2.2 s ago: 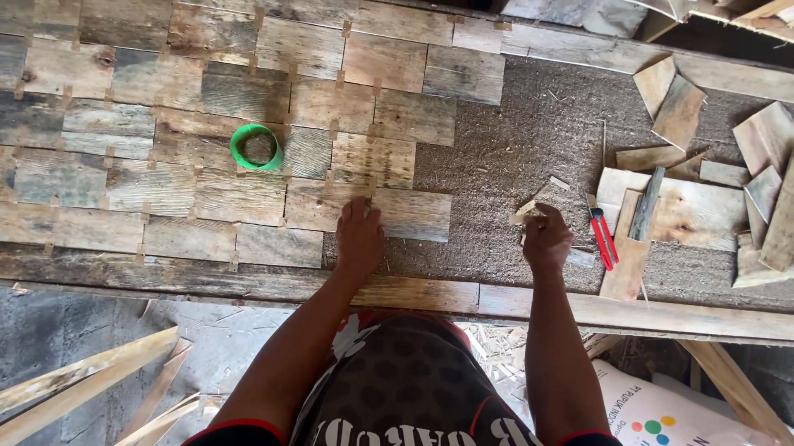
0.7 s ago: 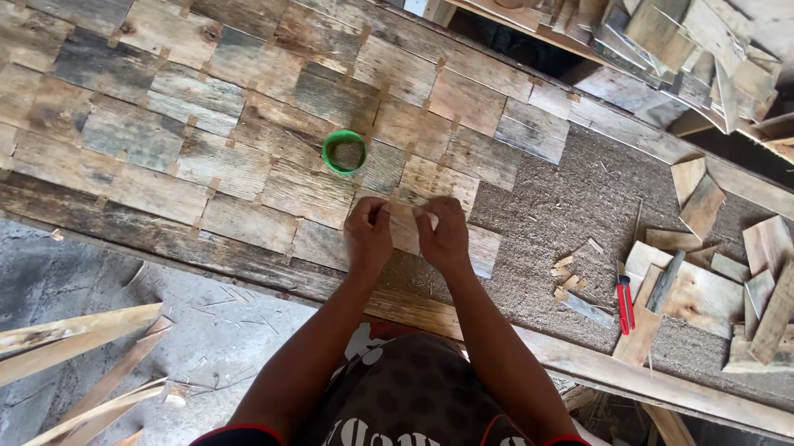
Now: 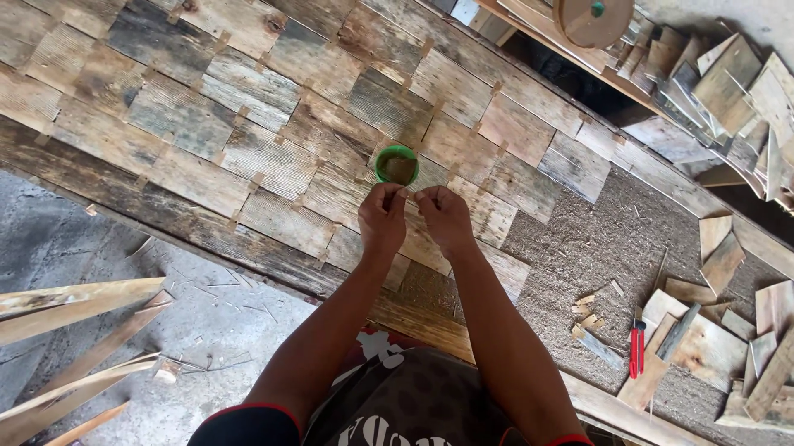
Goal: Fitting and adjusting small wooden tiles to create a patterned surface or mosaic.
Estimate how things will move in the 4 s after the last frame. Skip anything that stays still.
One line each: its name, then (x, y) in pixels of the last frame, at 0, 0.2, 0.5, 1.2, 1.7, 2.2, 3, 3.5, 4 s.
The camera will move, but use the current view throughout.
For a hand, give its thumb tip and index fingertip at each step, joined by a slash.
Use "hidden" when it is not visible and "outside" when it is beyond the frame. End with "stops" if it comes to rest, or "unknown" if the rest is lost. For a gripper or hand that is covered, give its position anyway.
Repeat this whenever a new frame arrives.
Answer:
small brown paper tape strip: (411, 195) (402, 184) (398, 178) (400, 180) (402, 172) (394, 174) (398, 176) (464, 188) (564, 194)
left hand: (403, 190)/(402, 190) (397, 181)/(397, 181) (394, 177)/(392, 177) (398, 172)/(357, 170) (399, 175)/(381, 156) (389, 177)/(386, 172) (380, 177)/(382, 176) (429, 191)/(424, 189) (490, 204)/(487, 202)
right hand: (418, 192)/(418, 199) (411, 184)/(414, 193) (408, 180)/(413, 187) (410, 183)/(416, 187) (413, 179)/(419, 181) (419, 179)/(427, 184) (407, 174)/(417, 174) (458, 192)/(452, 194) (532, 195)/(533, 197)

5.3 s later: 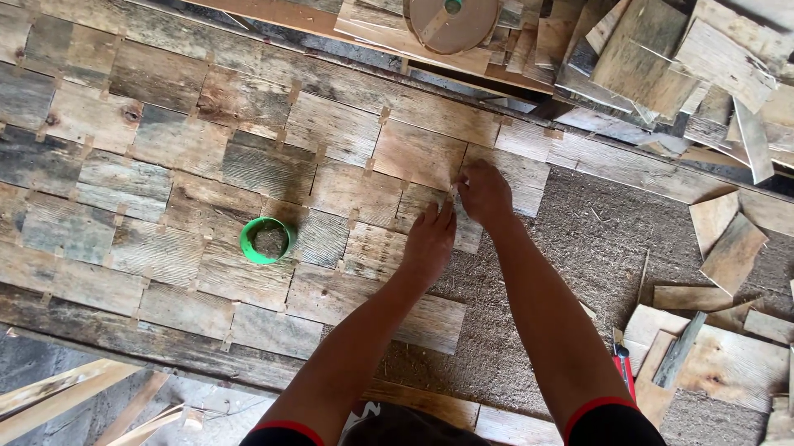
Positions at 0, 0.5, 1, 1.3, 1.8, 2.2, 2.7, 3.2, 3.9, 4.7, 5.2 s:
small brown paper tape strip: hidden hidden hidden hidden hidden hidden hidden hidden (573, 366) (334, 286) (278, 248)
left hand: (445, 233)/(449, 209) (445, 233)/(445, 209) (445, 235)/(446, 208) (442, 237)/(447, 211) (434, 240)/(428, 221) (376, 316)/(377, 312) (380, 362)/(377, 360) (381, 363)/(378, 359) (390, 362)/(386, 358) (330, 285)/(329, 281) (264, 251)/(265, 244)
right hand: (458, 186)/(461, 185) (452, 182)/(466, 181) (450, 181)/(469, 183) (447, 190)/(470, 181) (489, 217)/(494, 207) (557, 335)/(555, 335) (547, 357)/(545, 340) (570, 355)/(576, 346) (567, 364)/(572, 353) (343, 289)/(344, 280) (289, 244)/(292, 238)

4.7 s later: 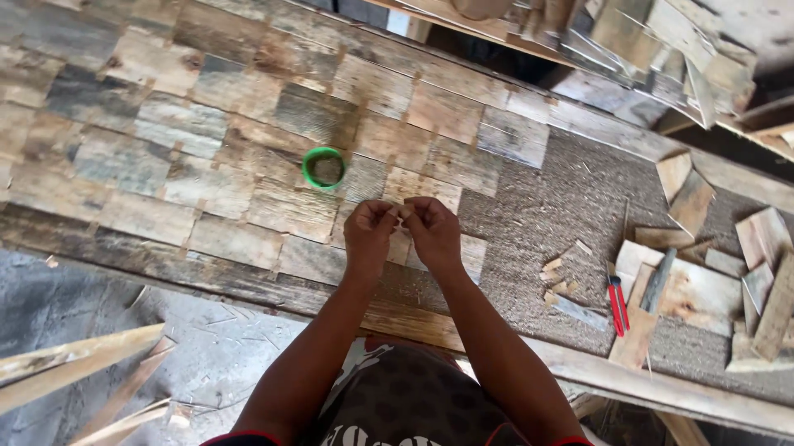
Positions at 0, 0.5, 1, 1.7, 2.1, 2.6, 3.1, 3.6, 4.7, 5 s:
small brown paper tape strip: (397, 209) (351, 188) (352, 178) (349, 172) (346, 174) (339, 175) (335, 181) (369, 178) (476, 125) (475, 127)
left hand: (393, 209)/(391, 207) (330, 186)/(328, 182) (326, 173)/(295, 174) (314, 168)/(297, 169) (319, 174)/(304, 162) (320, 172)/(304, 163) (309, 182)/(292, 173) (358, 174)/(339, 167) (488, 146)/(484, 127) (489, 143)/(483, 122)
right hand: (407, 209)/(407, 203) (349, 183)/(351, 179) (342, 173)/(350, 167) (349, 165)/(360, 157) (344, 163)/(349, 151) (334, 166)/(351, 152) (342, 165)/(355, 160) (376, 167)/(375, 168) (485, 107)/(489, 106) (484, 109)/(487, 108)

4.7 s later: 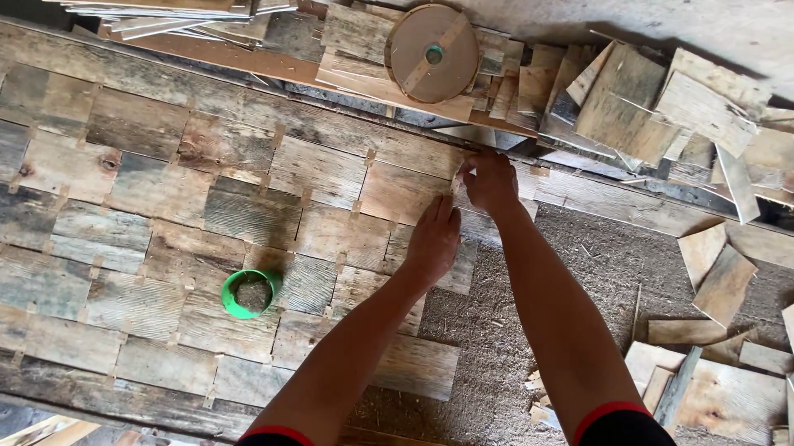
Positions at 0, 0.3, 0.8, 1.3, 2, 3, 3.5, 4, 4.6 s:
small brown paper tape strip: (458, 181) (458, 180) (458, 184) (455, 178) (461, 198) stops
left hand: (459, 233)/(452, 210) (460, 227)/(453, 203) (469, 233)/(455, 195) (467, 234)/(453, 194) (454, 218)/(451, 191) (360, 381)/(359, 364) unknown
right hand: (459, 178)/(463, 176) (457, 178)/(462, 177) (461, 179)/(463, 178) (458, 171)/(466, 167) (475, 140)/(475, 146) (501, 133)/(492, 140) (505, 371)/(500, 364) outside (562, 445)/(557, 429)

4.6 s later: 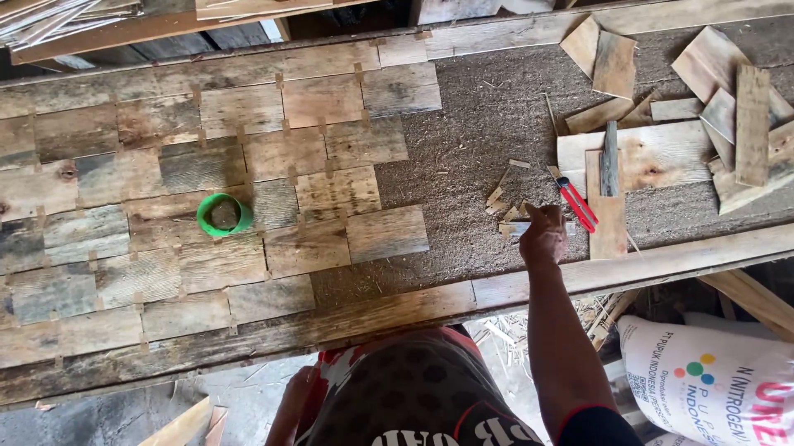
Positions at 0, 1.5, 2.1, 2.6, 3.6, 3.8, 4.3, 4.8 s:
small brown paper tape strip: (526, 209) (252, 232) (230, 227) (248, 216) (227, 229) (222, 233) (226, 231) (285, 201)
left hand: (325, 379)/(322, 371) (250, 232)/(248, 235) (219, 231)/(211, 231) (234, 218)/(205, 235) (228, 233)/(199, 225) (225, 232)/(198, 229) (225, 237)/(200, 239) (281, 207)/(259, 207)
right hand: (533, 220)/(525, 211) (263, 223)/(262, 208) (244, 219)/(248, 215) (246, 217)/(256, 200) (241, 214)/(234, 196) (235, 214)/(240, 196) (257, 202)/(263, 198) (292, 196)/(295, 201)

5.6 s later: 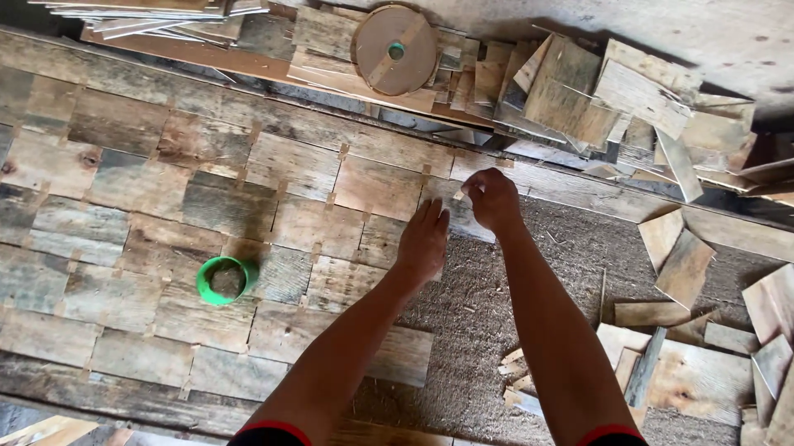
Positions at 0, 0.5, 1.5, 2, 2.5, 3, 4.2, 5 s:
small brown paper tape strip: (460, 192) (451, 176) (450, 168) (447, 166) (449, 161) (450, 165) (447, 207) (447, 207)
left hand: (440, 232)/(443, 212) (441, 212)/(445, 202) (451, 214)/(449, 188) (461, 220)/(447, 185) (458, 219)/(446, 186) (437, 212)/(437, 178) outside (285, 445)/(284, 438)
right hand: (467, 186)/(469, 187) (451, 175)/(456, 176) (452, 168)/(462, 168) (443, 169)/(463, 168) (441, 174)/(463, 166) (441, 181)/(460, 167) (531, 412)/(536, 399) outside

